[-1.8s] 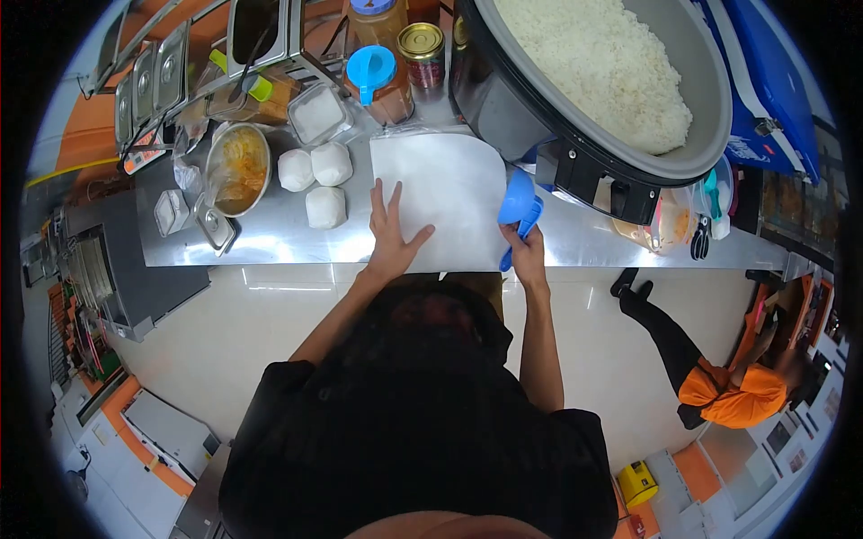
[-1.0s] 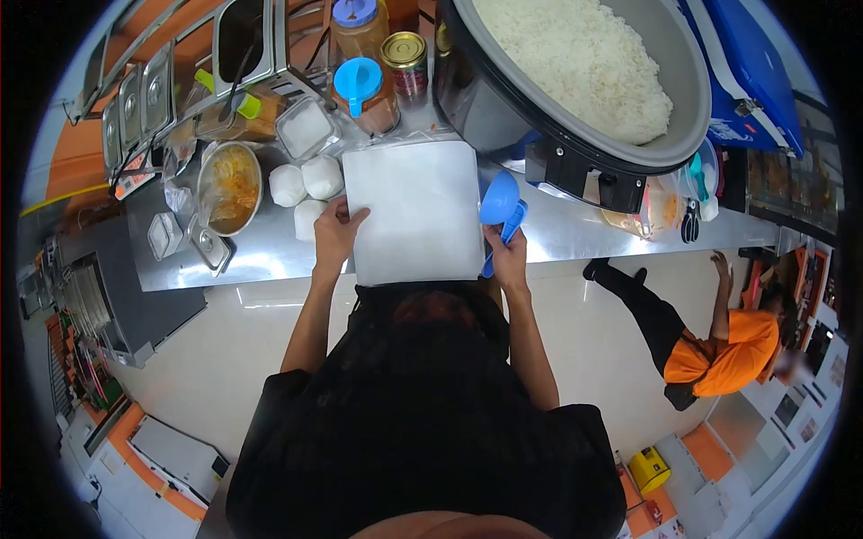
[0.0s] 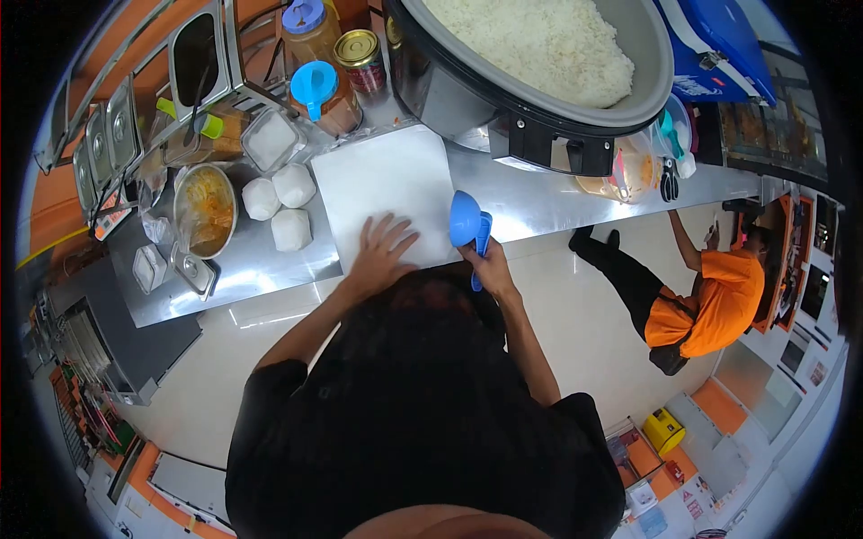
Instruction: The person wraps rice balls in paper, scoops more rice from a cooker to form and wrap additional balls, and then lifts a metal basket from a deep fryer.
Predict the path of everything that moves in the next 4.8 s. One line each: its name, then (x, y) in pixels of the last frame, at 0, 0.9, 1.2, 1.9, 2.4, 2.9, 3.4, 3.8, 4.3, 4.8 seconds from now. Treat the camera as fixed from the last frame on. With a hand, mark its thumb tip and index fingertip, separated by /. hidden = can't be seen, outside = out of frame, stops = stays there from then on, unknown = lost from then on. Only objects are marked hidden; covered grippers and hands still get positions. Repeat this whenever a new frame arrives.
blue plastic rice scoop: (469, 225) (543, 279) outside outside (477, 34) outside outside (478, 23) (476, 34) (496, 3)
white wrapping paper sheet: (384, 198) (356, 156) stops
left hand: (413, 269)/(414, 233) (357, 255)/(374, 219) (395, 147)/(385, 109) (496, 155)/(396, 27) (495, 153)/(396, 32) (487, 150)/(397, 38) (472, 147)/(397, 37) (486, 144)/(401, 42) (492, 156)/(412, 49) (484, 167)/(450, 81)
right hand: (461, 246)/(462, 240) (565, 277)/(560, 243) (660, 4)/outside outside/(521, 8) (515, 47)/(542, 69) outside outside (514, 44)/(536, 62) (525, 52)/(551, 68) (543, 7)/(558, 31)

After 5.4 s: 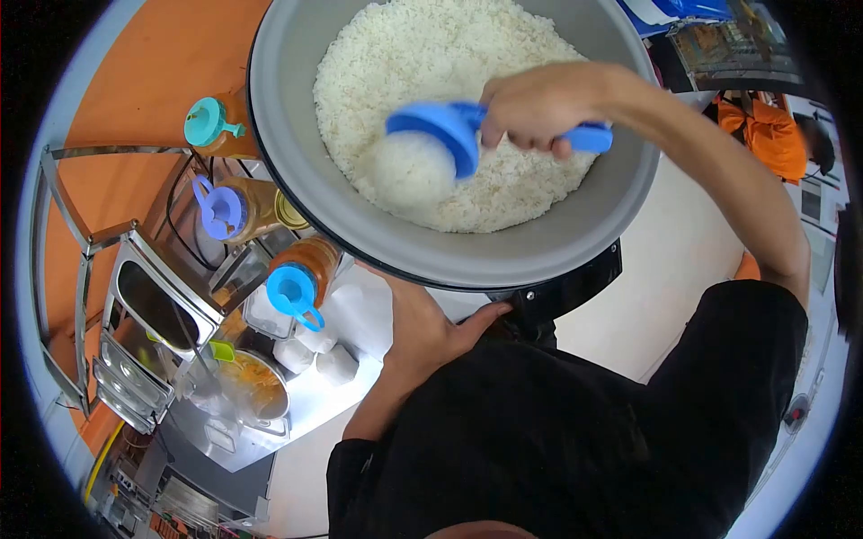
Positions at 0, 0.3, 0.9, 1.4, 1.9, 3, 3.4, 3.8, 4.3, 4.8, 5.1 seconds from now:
blue plastic rice scoop: (445, 132) (437, 179) (433, 194) (424, 200) (455, 150) (423, 175) (432, 173) (479, 427) (438, 369) (450, 284) (440, 303)
molded ball of rice: hidden hidden hidden hidden (437, 156) (403, 183) (401, 178) (480, 402) (431, 356) (444, 271) hidden
left hand: (498, 310)/(409, 234) (496, 305)/(423, 238) (501, 305)/(429, 233) (503, 305)/(435, 236) (501, 306)/(387, 229) (498, 302)/(371, 234) (496, 303)/(379, 238) (441, 432)/(361, 338) (410, 389)/(372, 349) (427, 328)/(387, 302) (435, 335)/(368, 321)
right hand: (491, 148)/(515, 148) (512, 208)/(522, 190) (512, 214)/(531, 197) (499, 215)/(507, 196) (514, 167)/(545, 156) (486, 190)/(525, 194) (490, 186)/(527, 180) (528, 451)/(485, 424) (436, 329)/(429, 373) (458, 255)/(438, 280) (436, 310)/(426, 284)

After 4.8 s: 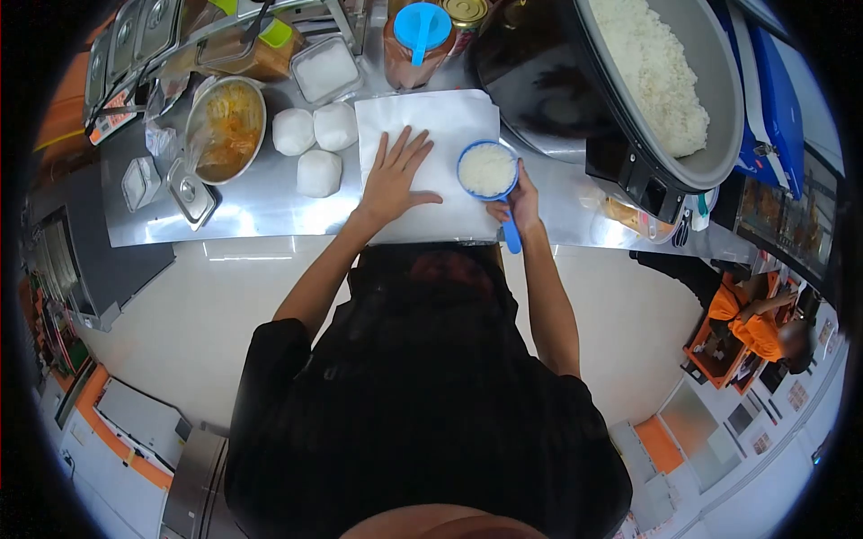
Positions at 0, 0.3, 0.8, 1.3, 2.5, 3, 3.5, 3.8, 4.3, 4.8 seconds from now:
blue plastic rice scoop: (491, 178) (487, 172) (428, 163) (432, 157) (427, 164) (425, 162) (545, 192) (550, 191) (553, 199) (553, 199)
white wrapping paper sheet: (434, 162) (434, 162) (434, 162) (434, 162) (434, 162) (434, 162) (434, 162) (434, 162) (434, 162) (455, 188)
molded ball of rice: (487, 170) hidden hidden hidden hidden hidden (434, 164) stops
left hand: (440, 198)/(430, 145) (440, 212)/(400, 146) (434, 212)/(393, 149) (438, 219)/(389, 149) (439, 216)/(383, 150) (435, 213)/(383, 150) (444, 248)/(449, 214) (476, 254)/(493, 230) (405, 233)/(410, 214) (404, 224)/(406, 212)
right hand: (520, 158)/(482, 168) (484, 170)/(486, 150) (416, 189)/(428, 150) (423, 184)/(438, 142) (421, 191)/(434, 149) (415, 188)/(436, 149) (534, 204)/(564, 183) (540, 206)/(572, 187) (492, 216)/(512, 188) (496, 218)/(513, 192)

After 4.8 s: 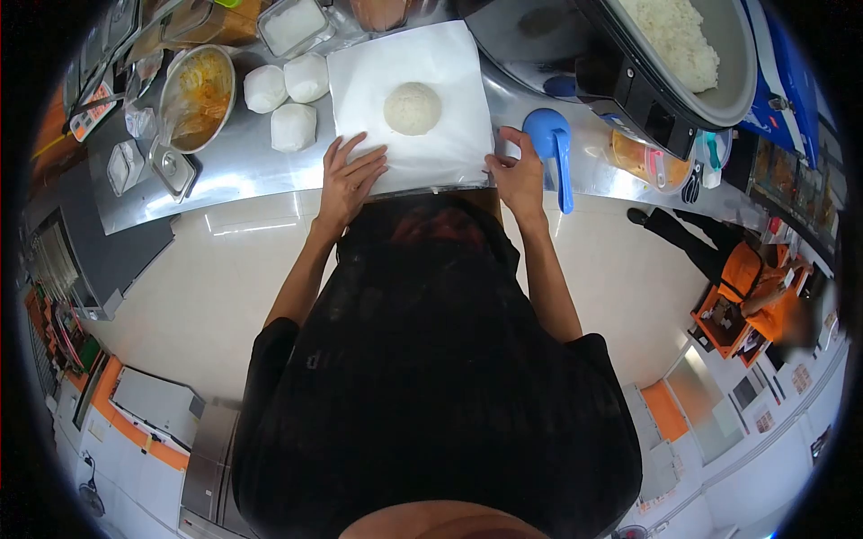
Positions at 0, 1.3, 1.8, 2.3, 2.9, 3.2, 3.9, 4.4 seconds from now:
white wrapping paper sheet: (411, 109) (411, 102) (412, 104) (422, 98) (418, 93) (411, 90) (421, 79) (407, 88)
left hand: (384, 171)/(385, 158) (347, 130)/(350, 147) (344, 132)/(344, 146) (430, 124)/(390, 70) (411, 80)/(416, 55) (405, 81)/(415, 58) (405, 85)/(415, 70) (345, 108)/(352, 90)
right hand: (486, 160)/(504, 132) (477, 106)/(477, 115) (480, 120)/(482, 130) (455, 88)/(458, 72) (452, 77)/(444, 64) (447, 78)/(439, 66) (440, 93)/(436, 76) (467, 89)/(457, 86)

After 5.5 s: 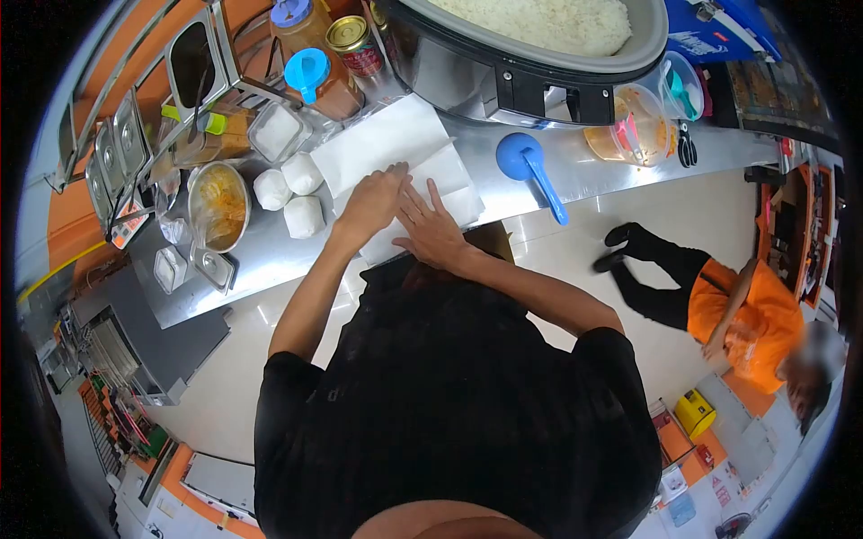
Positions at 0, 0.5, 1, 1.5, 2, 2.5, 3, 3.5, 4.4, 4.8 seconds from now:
white wrapping paper sheet: (415, 182) (409, 181) (406, 183) (414, 180) (404, 184) (397, 188) stops
left hand: (408, 181)/(404, 168) (435, 221)/(399, 177) (432, 229)/(401, 182) (406, 204)/(399, 175) (422, 235)/(404, 192) (377, 199)/(375, 189) (379, 200)/(371, 184) (371, 201)/(373, 201) (375, 198)/(371, 187) (378, 221)/(377, 200)
right hand: (396, 243)/(393, 200) (472, 152)/(472, 147) (450, 146)/(464, 131) (459, 180)/(469, 146) (460, 167)/(466, 147) (419, 176)/(419, 172) (420, 176)/(417, 173) (423, 176)/(415, 170) (426, 181)/(419, 166) (435, 201)/(423, 184)

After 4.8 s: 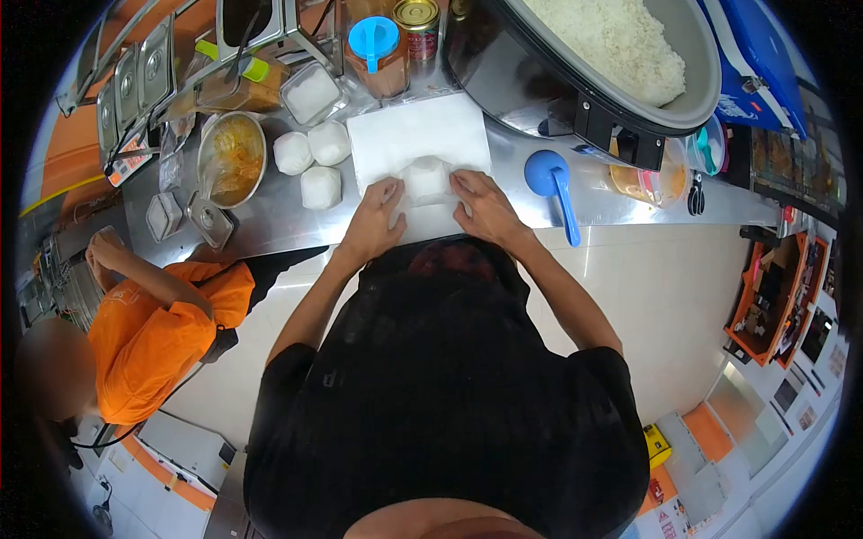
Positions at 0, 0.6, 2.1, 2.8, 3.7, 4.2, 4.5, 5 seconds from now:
white wrapping paper sheet: (426, 181) (428, 177) (442, 187) (450, 147) (710, 221) hidden hidden hidden
left hand: (401, 207)/(404, 186) (398, 191)/(397, 183) (423, 208)/(430, 186) (427, 144)/(457, 137) (430, 203)/(437, 166) (459, 216)/(431, 170) (355, 182)/(310, 177) (349, 208)/(301, 199)
right hand: (462, 199)/(454, 180) (455, 172)/(460, 160) (439, 158)/(432, 162) (442, 138)/(453, 141) (719, 222)/(713, 223) (730, 208)/(732, 204) (668, 257)/(653, 248) (323, 154)/(333, 125)

